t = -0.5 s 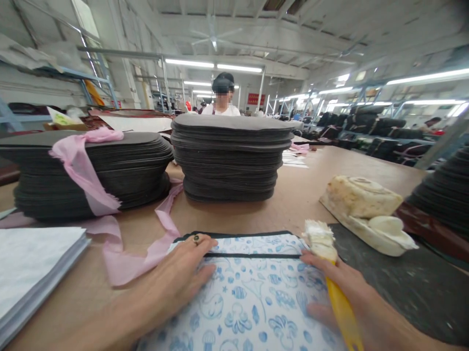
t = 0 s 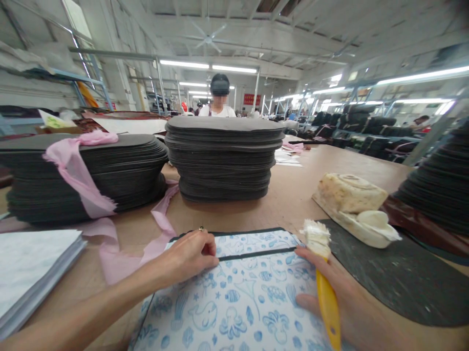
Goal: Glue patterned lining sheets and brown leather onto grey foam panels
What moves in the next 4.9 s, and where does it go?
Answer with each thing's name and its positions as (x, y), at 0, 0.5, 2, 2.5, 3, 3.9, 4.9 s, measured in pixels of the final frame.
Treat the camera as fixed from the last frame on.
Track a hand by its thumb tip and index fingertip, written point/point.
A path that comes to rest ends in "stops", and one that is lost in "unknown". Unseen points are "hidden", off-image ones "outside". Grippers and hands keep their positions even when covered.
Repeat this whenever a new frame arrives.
yellow-handled glue brush: hidden (334, 271) hidden hidden hidden (346, 274) (358, 276)
foam panel with patterned lining and brown leather: (245, 310) (252, 300) outside outside outside (262, 348) outside
left hand: (214, 260)/(212, 262) (223, 251)/(220, 260) (150, 328)/(169, 275) (155, 323)/(177, 276) (159, 328)/(177, 303) outside/(196, 340) (194, 298)/(197, 270)

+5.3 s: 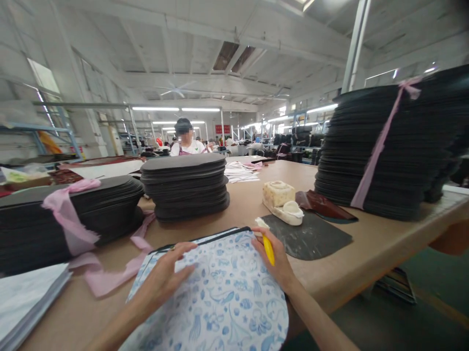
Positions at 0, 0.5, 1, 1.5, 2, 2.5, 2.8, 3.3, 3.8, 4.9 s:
yellow-handled glue brush: (266, 241) (286, 192) (290, 262) (182, 332) (182, 317) (173, 312) (175, 302) (164, 328) (155, 332) (168, 288)
foam panel with patterned lining and brown leather: (216, 288) (197, 231) (213, 279) (208, 283) (195, 288) (191, 288) (187, 287) (181, 295) (184, 295) (166, 307)
right hand: (254, 241)/(252, 233) (261, 196)/(263, 182) (278, 268)/(271, 258) outside (162, 338)/(159, 334) (151, 332)/(154, 325) (152, 319)/(163, 308) (148, 343)/(139, 338) (151, 341)/(135, 337) (160, 293)/(148, 290)

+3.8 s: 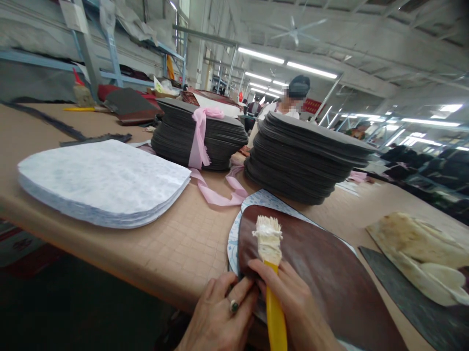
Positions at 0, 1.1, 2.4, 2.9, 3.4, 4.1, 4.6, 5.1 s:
yellow-handled glue brush: (272, 280) (316, 264) hidden (332, 257) (337, 257) (448, 236) outside outside
foam panel with patterned lining and brown leather: (311, 275) (296, 272) (301, 257) (305, 251) (331, 255) (319, 264) (350, 269) (323, 257)
left hand: (247, 308)/(260, 285) (253, 313)/(259, 291) (253, 242)/(266, 238) (261, 247)/(265, 233) unknown
right hand: (264, 282)/(251, 267) (294, 256)/(283, 244) unknown

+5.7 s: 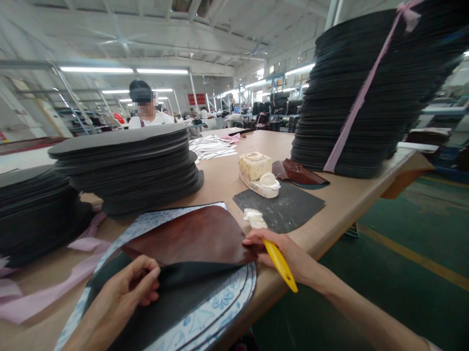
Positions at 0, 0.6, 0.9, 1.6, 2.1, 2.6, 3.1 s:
yellow-handled glue brush: (269, 246) (241, 229) (225, 229) (224, 245) (227, 246) (235, 257) (235, 265)
foam panel with patterned lining and brown leather: (176, 263) (145, 268) (124, 285) (120, 282) (125, 281) (130, 289) (129, 297)
left hand: (167, 269)/(157, 278) (123, 276)/(118, 279) unknown
right hand: (256, 260)/(247, 244) (220, 241)/(218, 225) (204, 242)/(198, 227) (204, 252)/(196, 242) (203, 255)/(196, 244) (218, 265)/(206, 251) (224, 270)/(206, 267)

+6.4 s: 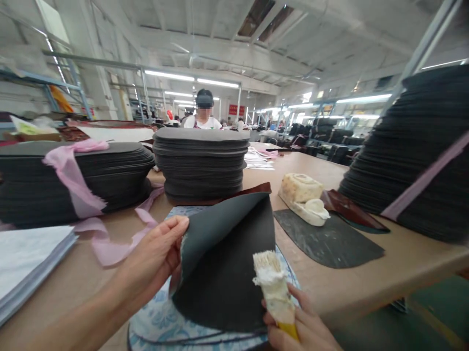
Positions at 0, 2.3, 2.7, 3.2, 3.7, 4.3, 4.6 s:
yellow-handled glue brush: (282, 314) (344, 217) (331, 207) (307, 212) (305, 215) (308, 249) (317, 277)
foam panel with patterned lining and brown leather: (227, 258) hidden (238, 245) (236, 246) (237, 252) (230, 266) (231, 269)
right hand: (276, 321)/(263, 330) (337, 218)/(327, 213) (316, 205)/(314, 207) (292, 207)/(291, 209) (288, 211)/(287, 213) (288, 245)/(288, 248) (292, 273)/(291, 270)

